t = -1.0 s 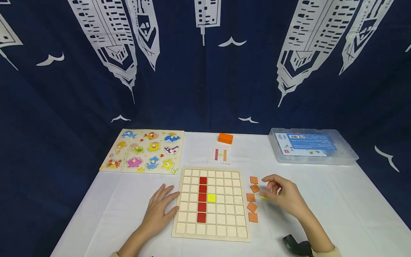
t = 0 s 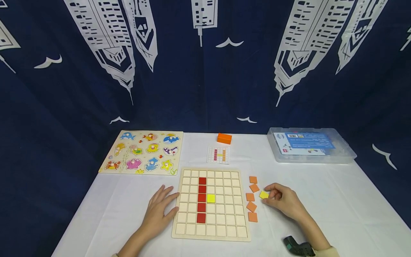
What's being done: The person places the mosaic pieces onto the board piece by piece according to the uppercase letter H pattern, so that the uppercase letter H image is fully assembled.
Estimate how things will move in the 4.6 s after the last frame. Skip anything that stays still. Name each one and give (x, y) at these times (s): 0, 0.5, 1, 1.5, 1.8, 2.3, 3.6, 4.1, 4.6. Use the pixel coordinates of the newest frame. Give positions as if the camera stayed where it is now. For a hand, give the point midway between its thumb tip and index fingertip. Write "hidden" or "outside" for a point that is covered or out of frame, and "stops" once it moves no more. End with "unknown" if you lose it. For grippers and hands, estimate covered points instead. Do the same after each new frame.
yellow square tile: (264, 195) (264, 195) (257, 188) (222, 195) (220, 198) stops
right hand: (268, 195) (270, 197) (262, 191) (228, 197) (226, 200) (234, 192) (261, 180) stops

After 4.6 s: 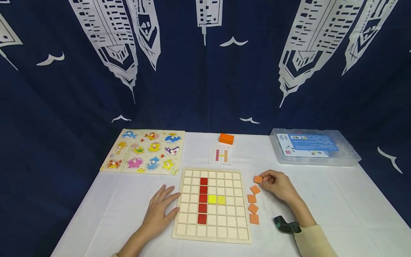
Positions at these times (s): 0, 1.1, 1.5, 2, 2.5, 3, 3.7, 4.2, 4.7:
orange square tile: (258, 179) (229, 183) stops
right hand: (265, 181) (236, 184) (236, 184) (252, 178) (262, 187) (261, 190) stops

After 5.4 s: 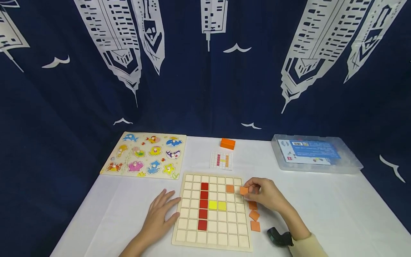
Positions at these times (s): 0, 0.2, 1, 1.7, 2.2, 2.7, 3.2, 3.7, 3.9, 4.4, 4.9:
orange square tile: (244, 191) (234, 193) (231, 196) stops
orange square tile: (253, 206) (253, 206) (253, 206) (253, 206) (253, 206) (253, 206) (254, 202) (246, 196) (238, 199) (231, 204) (231, 206)
right hand: (250, 193) (240, 195) (242, 195) (262, 202) (261, 205) (260, 205) (261, 203) (254, 199) (245, 201) (238, 206) (249, 199)

